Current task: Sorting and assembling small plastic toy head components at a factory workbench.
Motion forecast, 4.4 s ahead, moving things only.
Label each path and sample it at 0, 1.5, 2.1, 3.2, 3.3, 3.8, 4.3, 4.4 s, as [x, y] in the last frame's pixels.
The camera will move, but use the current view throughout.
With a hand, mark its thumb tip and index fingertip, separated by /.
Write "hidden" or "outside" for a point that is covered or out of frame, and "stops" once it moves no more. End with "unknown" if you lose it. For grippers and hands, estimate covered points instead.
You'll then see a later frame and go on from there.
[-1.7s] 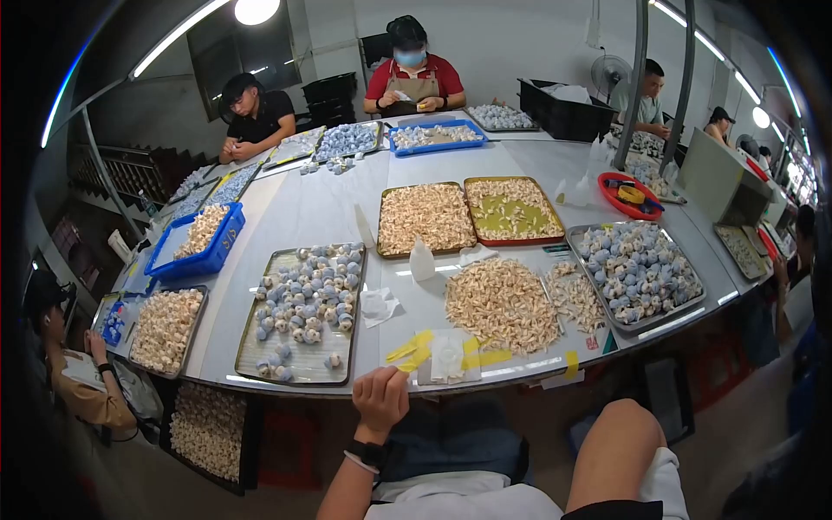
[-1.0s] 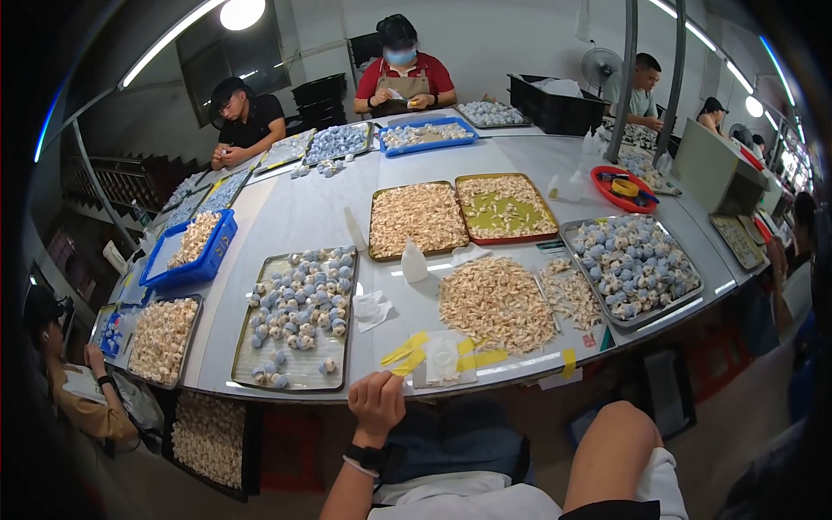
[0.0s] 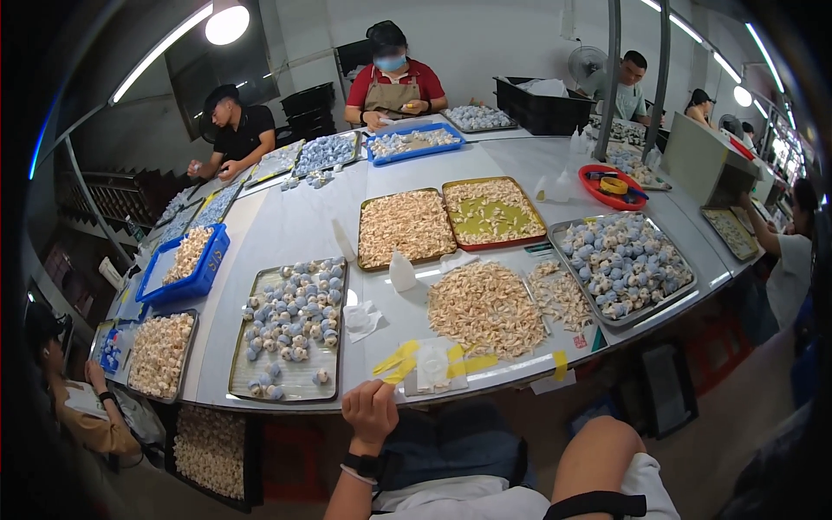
blue-haired toy head: hidden [523, 506] [523, 506] [701, 388] [714, 329] hidden hidden hidden
left hand: [387, 392]/[389, 387] outside [483, 505]/[486, 510] [328, 388]/[336, 384] [317, 398]/[324, 392] [336, 500]/[335, 496] outside outside

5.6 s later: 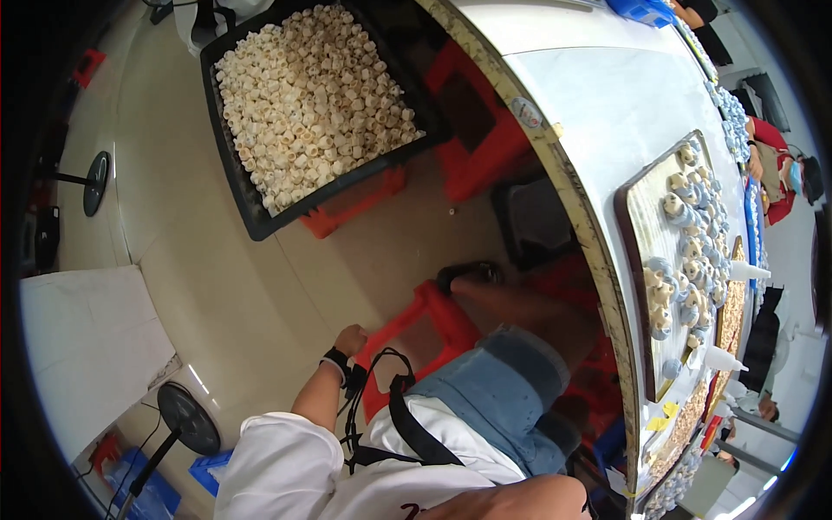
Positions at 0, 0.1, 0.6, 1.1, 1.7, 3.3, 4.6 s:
left hand: [364, 337]/[361, 337] [370, 329]/[369, 330] [379, 298]/[380, 298] [372, 321]/[372, 321] [367, 329]/[367, 331] [374, 319]/[375, 317] [364, 321]/[361, 316]
right hand: outside outside outside outside outside outside [655, 424]/[645, 378]

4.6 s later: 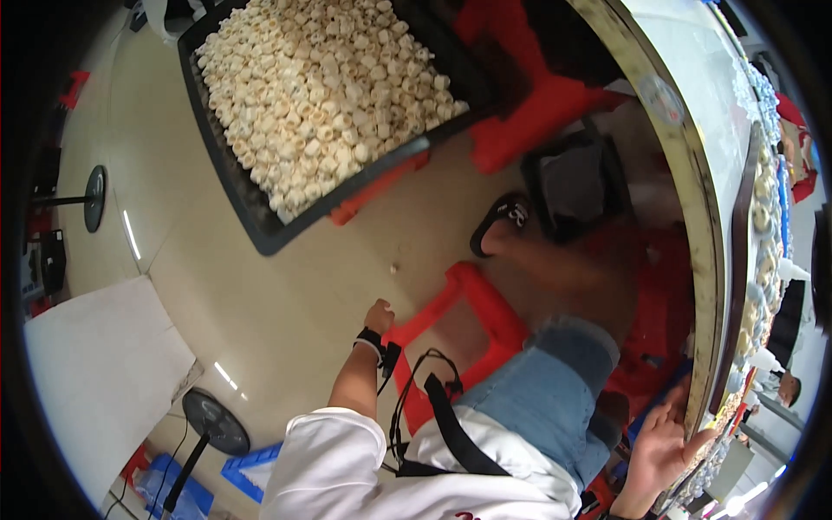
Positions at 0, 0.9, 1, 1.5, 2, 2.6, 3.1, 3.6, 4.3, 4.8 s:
small cream plastic toy part: [394, 268] hidden hidden hidden [406, 317] hidden hidden hidden hidden hidden
left hand: [390, 311]/[387, 306] [419, 283]/[409, 274] [417, 279]/[407, 270] [420, 292]/[415, 284] [424, 322]/[427, 314] [467, 345]/[475, 318] [737, 401]/[770, 378] [733, 304]/[761, 277] [787, 309]/[790, 305] unknown
right hand: [708, 431]/[701, 382] [731, 235]/[713, 225] [722, 233]/[702, 222] [716, 296]/[697, 284] [699, 429]/[686, 415] [642, 476]/[632, 471] [578, 500]/[576, 483] [601, 485]/[601, 467] [619, 495]/[617, 480] [721, 450]/[726, 445]

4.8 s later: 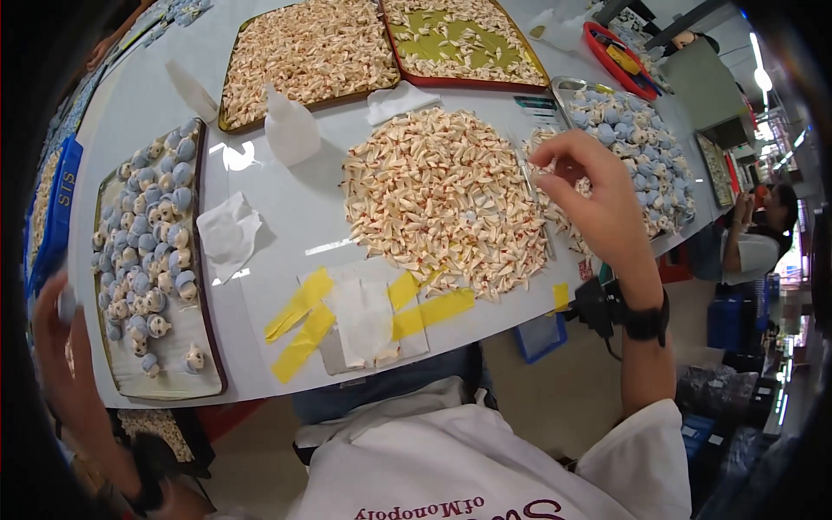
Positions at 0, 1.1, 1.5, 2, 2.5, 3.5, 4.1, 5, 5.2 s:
blue-haired toy head: [66, 305] [273, 383] [265, 381] [313, 396] [297, 387] [311, 396] [327, 402] [355, 411] [341, 411]
tiny cream toy ear: hidden hidden [568, 269] [501, 279] [427, 306] hidden [411, 408] hidden hidden
left hand: [77, 317]/[67, 283] [294, 399]/[267, 362] [270, 394]/[255, 347] [326, 414]/[302, 375] [335, 411]/[282, 374] [334, 409]/[308, 377] [304, 435]/[323, 412] [353, 418]/[352, 395] [346, 421]/[340, 396]
right hand: [553, 176]/[550, 160] [555, 208]/[560, 192] [558, 279]/[589, 252] [501, 285]/[510, 268] [412, 309]/[441, 279] [487, 371]/[529, 359] [400, 421]/[425, 403] [434, 396]/[422, 390] [434, 391]/[423, 383]

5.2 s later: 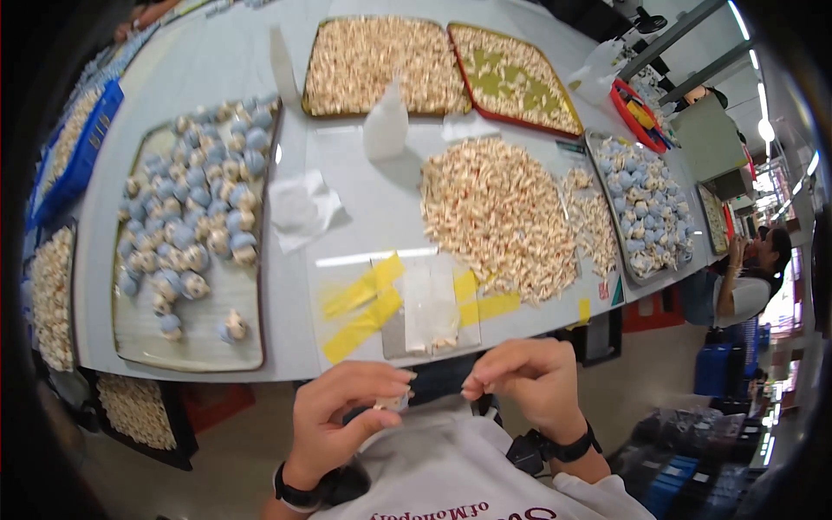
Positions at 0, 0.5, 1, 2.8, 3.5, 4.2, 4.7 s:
blue-haired toy head: [394, 402] [367, 413] [375, 419] [387, 366] [392, 358] [374, 381] [321, 359]
tiny cream toy ear: hidden hidden hidden [447, 317] [465, 333] [392, 393] [335, 374]
left hand: [397, 413]/[396, 386] [377, 426]/[368, 400] [382, 428]/[377, 408] [404, 407]/[381, 342] [416, 380]/[373, 318] [400, 412]/[355, 362] [332, 392]/[289, 351]
right hand: [485, 384]/[479, 375] [448, 412]/[443, 403] [469, 420]/[462, 409] [480, 322]/[465, 317] [467, 337]/[479, 325] [545, 327]/[539, 312] [566, 249]/[557, 228]

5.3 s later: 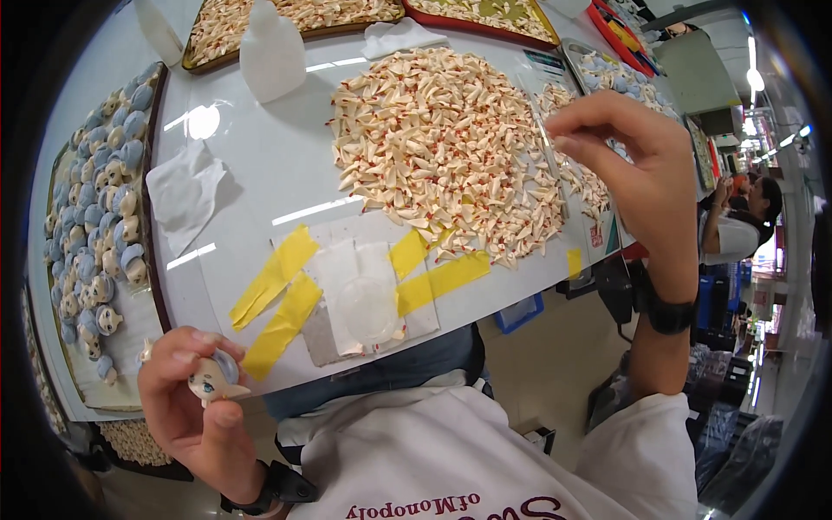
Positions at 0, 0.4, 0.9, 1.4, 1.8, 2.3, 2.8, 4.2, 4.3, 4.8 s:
blue-haired toy head: [214, 377] [197, 368] [262, 412] [257, 406] [263, 407] [263, 399] [256, 391] [263, 396] [258, 392] [236, 390]
tiny cream toy ear: [238, 391] [239, 402] [242, 416] [235, 417] hidden hidden hidden hidden hidden hidden
tiny cream toy ear: hidden hidden hidden hidden hidden hidden [631, 225] [470, 323] [465, 331] [488, 290]
left hand: [230, 416]/[184, 358] [212, 395]/[183, 346] [270, 457]/[250, 390] [284, 444]/[240, 382] [301, 431]/[262, 391] [300, 428]/[268, 387] [291, 433]/[244, 370] [309, 451]/[248, 373] [297, 440]/[246, 367] [251, 441]/[223, 354]
right hand: [572, 143]/[563, 128] [623, 248]/[617, 225] [621, 253]/[609, 245] [604, 245]/[606, 237] [643, 216]/[632, 205] [617, 220]/[610, 214] [628, 226]/[638, 211] [461, 324]/[475, 283] [444, 326]/[492, 287] [484, 292]/[498, 263]

